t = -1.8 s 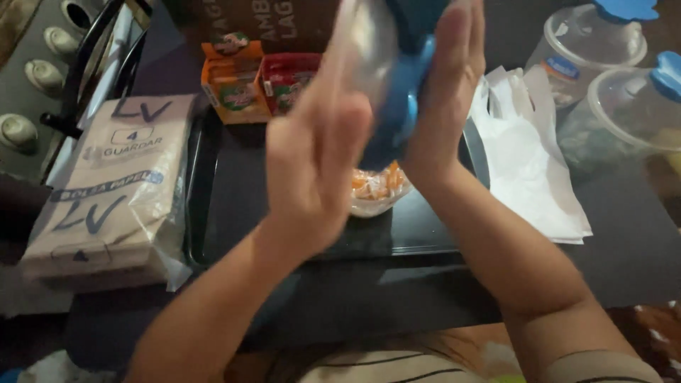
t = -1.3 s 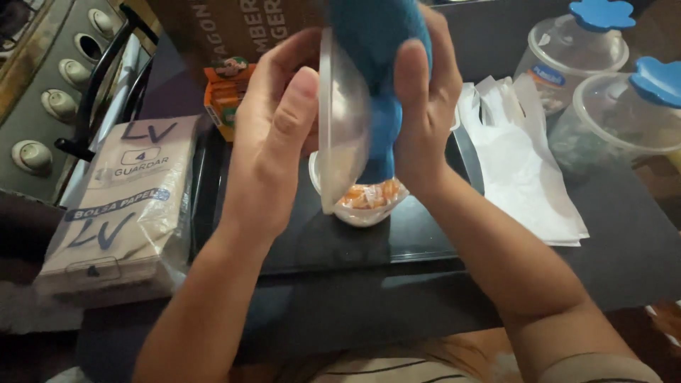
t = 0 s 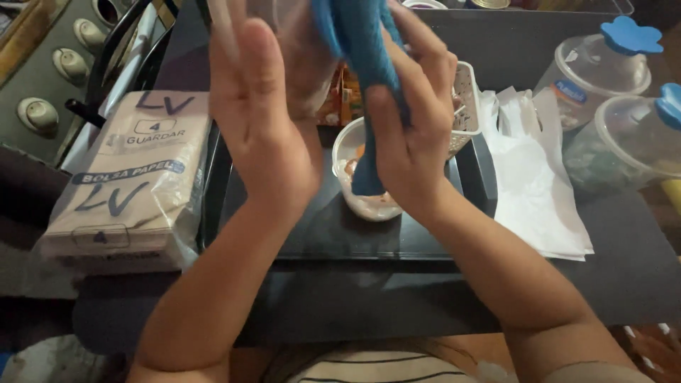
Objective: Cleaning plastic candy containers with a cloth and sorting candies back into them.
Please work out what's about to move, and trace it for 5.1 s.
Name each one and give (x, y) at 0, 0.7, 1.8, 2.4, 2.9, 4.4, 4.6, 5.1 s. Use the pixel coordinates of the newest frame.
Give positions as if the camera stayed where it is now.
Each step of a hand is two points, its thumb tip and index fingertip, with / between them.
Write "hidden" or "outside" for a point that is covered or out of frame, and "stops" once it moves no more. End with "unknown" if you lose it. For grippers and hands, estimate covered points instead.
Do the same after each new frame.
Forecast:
clear lid with blue flower knob: (293, 37) (397, 56) (335, 92) (316, 88) (342, 79) (615, 196) outside outside
blue cleaning cloth: (370, 69) (449, 134) (393, 197) (357, 138) (485, 63) (422, 63) stops
clear container of orange candies: (360, 176) (360, 176) (360, 176) (360, 176) (360, 176) (574, 216) outside (663, 249)
left hand: (262, 40)/outside (317, 52)/(315, 15) (293, 50)/(306, 41) (292, 35)/(286, 43) (333, 45)/(327, 31) (463, 227)/(502, 133) (410, 259)/(444, 202) (382, 267)/(412, 233)
right hand: (381, 87)/(377, 34) (482, 23)/outside (354, 141)/(329, 100) (356, 132)/(322, 106) (418, 65)/(402, 65) (676, 259)/(558, 175) outside outside

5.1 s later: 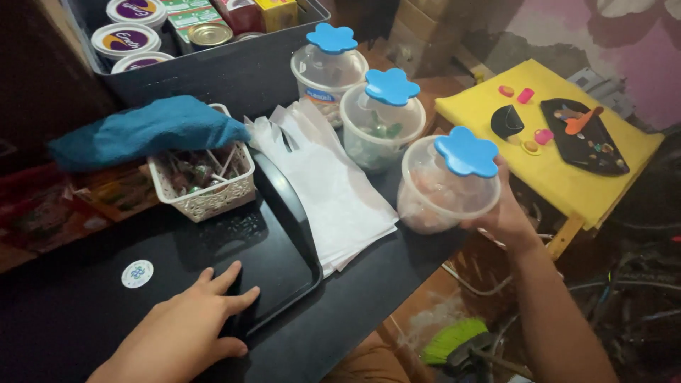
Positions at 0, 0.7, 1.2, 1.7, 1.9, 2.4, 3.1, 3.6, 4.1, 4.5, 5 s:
clear lid with blue flower knob: (455, 170) (441, 167) stops
blue cleaning cloth: (149, 130) (149, 130) (149, 130) (149, 130) (149, 130) (149, 130) (149, 130) (149, 130) (149, 130) (149, 130) (164, 120)
clear plastic container for green candies: (378, 136) (372, 136) (431, 50) (221, 278) (202, 285) (201, 260) (143, 282) (123, 294) (163, 283) (232, 252) (30, 209)
clear lid with blue flower knob: (385, 104) (377, 107) (319, 152) (173, 265) (120, 240) (32, 298) outside outside outside stops
pile of green-wrapped candies: (375, 144) (369, 142) (434, 53) (204, 310) (175, 322) (171, 297) (46, 358) outside outside outside outside
left hand: (240, 355)/(258, 295) (231, 353)/(249, 292) (242, 336)/(251, 283) (180, 310)/(105, 189) (88, 270)/outside (45, 298)/outside outside outside outside/(181, 373) (162, 372)/(156, 321) outside
right hand: (468, 221)/(481, 148) (447, 129)/(445, 112) (472, 57)/(482, 57) (219, 336)/(191, 235) (212, 338)/(185, 238) (223, 326)/(199, 211) (163, 349)/(120, 240) (119, 365)/(61, 262) (192, 336)/(86, 274) (265, 316)/(177, 223) (183, 149)/(138, 113)

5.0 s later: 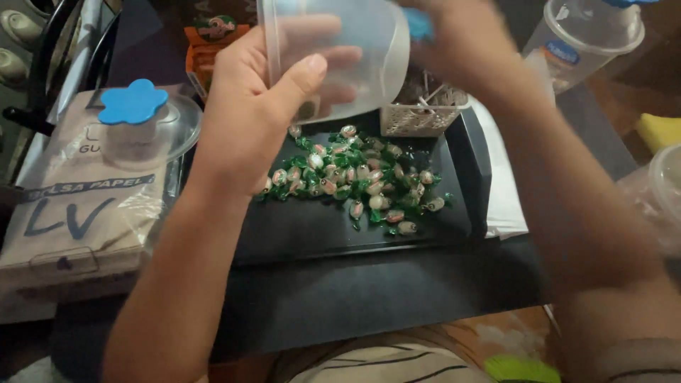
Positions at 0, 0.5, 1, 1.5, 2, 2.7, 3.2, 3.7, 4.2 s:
blue cleaning cloth: (417, 23) (425, 94) (452, 78) (380, 116) (386, 95) (425, 62) (387, 75) (431, 66) (398, 64)
clear plastic container for green candies: (335, 59) (330, 56) (406, 123) (312, 59) (324, 89) (342, 61) (299, 42) (364, 44) (400, 73)
left hand: (322, 61)/(335, 28) (303, 43)/(343, 32) (379, 112)/(416, 90) (308, 82)/(269, 21) (391, 121)/(368, 137) (380, 124)/(386, 85) (318, 86)/(306, 13) (330, 82)/(345, 64) (351, 101)/(332, 25)
right hand: (405, 61)/(390, 12) (407, 72)/(439, 5) (458, 8)/(384, 3) (368, 140)/(413, 63) (382, 151)/(365, 28) (403, 100)/(458, 15) (343, 114)/(389, 60) (457, 39)/(396, 23) (406, 89)/(398, 21)

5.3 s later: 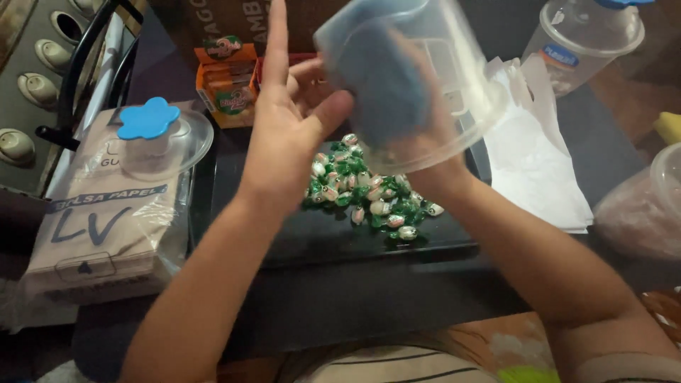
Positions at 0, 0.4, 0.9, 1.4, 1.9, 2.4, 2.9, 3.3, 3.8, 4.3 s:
blue cleaning cloth: (375, 77) (327, 64) (372, 137) (400, 47) (390, 73) stops
clear plastic container for green candies: (410, 80) (361, 102) (344, 71) (270, 80) (175, 102) (207, 120) (233, 118) (295, 143) (291, 146) (287, 152)
pile of green-wrapped candies: (367, 191) (367, 191) (367, 191) (367, 191) (346, 180) (351, 199) (358, 202) (365, 216) stops
left hand: (350, 99)/(284, 5) (339, 94)/(301, 45) (389, 134)/(331, 20) (308, 107)/(171, 14) (205, 130)/(64, 74) (235, 136)/(117, 84) (261, 145)/(156, 91) (312, 172)/(232, 109) (300, 191)/(226, 107) (281, 199)/(232, 107)
right hand: (364, 132)/(382, 75) (334, 159)/(315, 112) (357, 139)/(366, 116) (388, 105)/(394, 57) (245, 207)/(249, 130) (312, 213)/(318, 189) (316, 218)/(309, 193) (376, 189)/(370, 190) (357, 146)/(343, 137) (359, 127)/(353, 114)

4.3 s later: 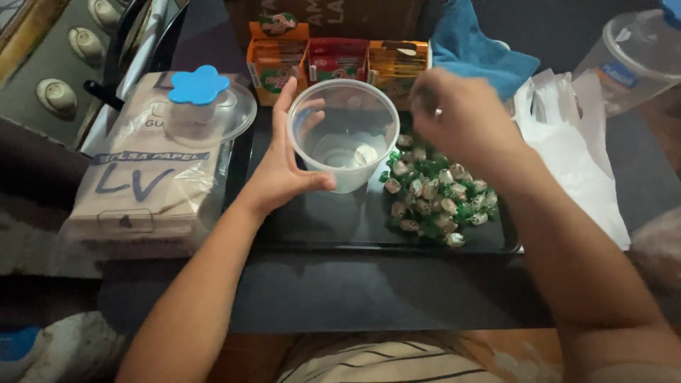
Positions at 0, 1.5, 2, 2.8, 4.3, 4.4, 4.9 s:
clear plastic container for green candies: (343, 134) (344, 136) (345, 133) (339, 130) (324, 118) (324, 118) (334, 126)
left hand: (333, 180)/(293, 83) (343, 177)/(299, 88) (343, 174)/(301, 84) (338, 169)/(295, 80) (319, 145)/(277, 76) (319, 144)/(278, 75) (331, 160)/(289, 75)
right hand: (413, 119)/(408, 105) (394, 186)/(409, 182) (416, 106)/(411, 106) (417, 143)/(414, 121) (379, 173)/(380, 163) (386, 171)/(382, 158) (407, 140)/(401, 131)

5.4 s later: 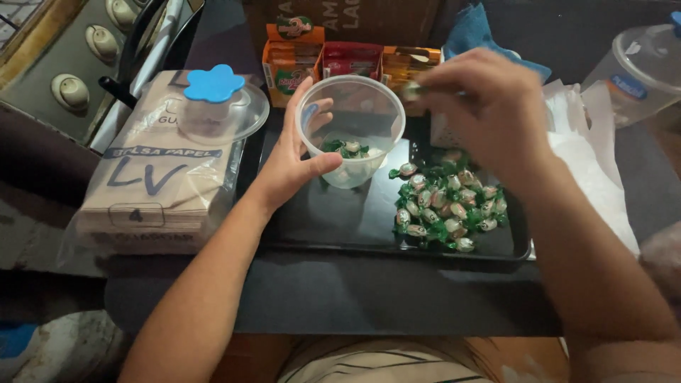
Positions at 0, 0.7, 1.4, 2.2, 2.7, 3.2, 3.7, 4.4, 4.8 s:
left hand: (345, 163)/(306, 79) (336, 154)/(309, 80) stops
right hand: (428, 94)/(421, 90) (412, 105)/(415, 99) (411, 152)/(406, 149) (427, 183)/(414, 176) (414, 107)/(403, 87) (412, 200)/(408, 205) (420, 142)/(416, 135) (413, 138)/(404, 110) (407, 205)/(399, 196)

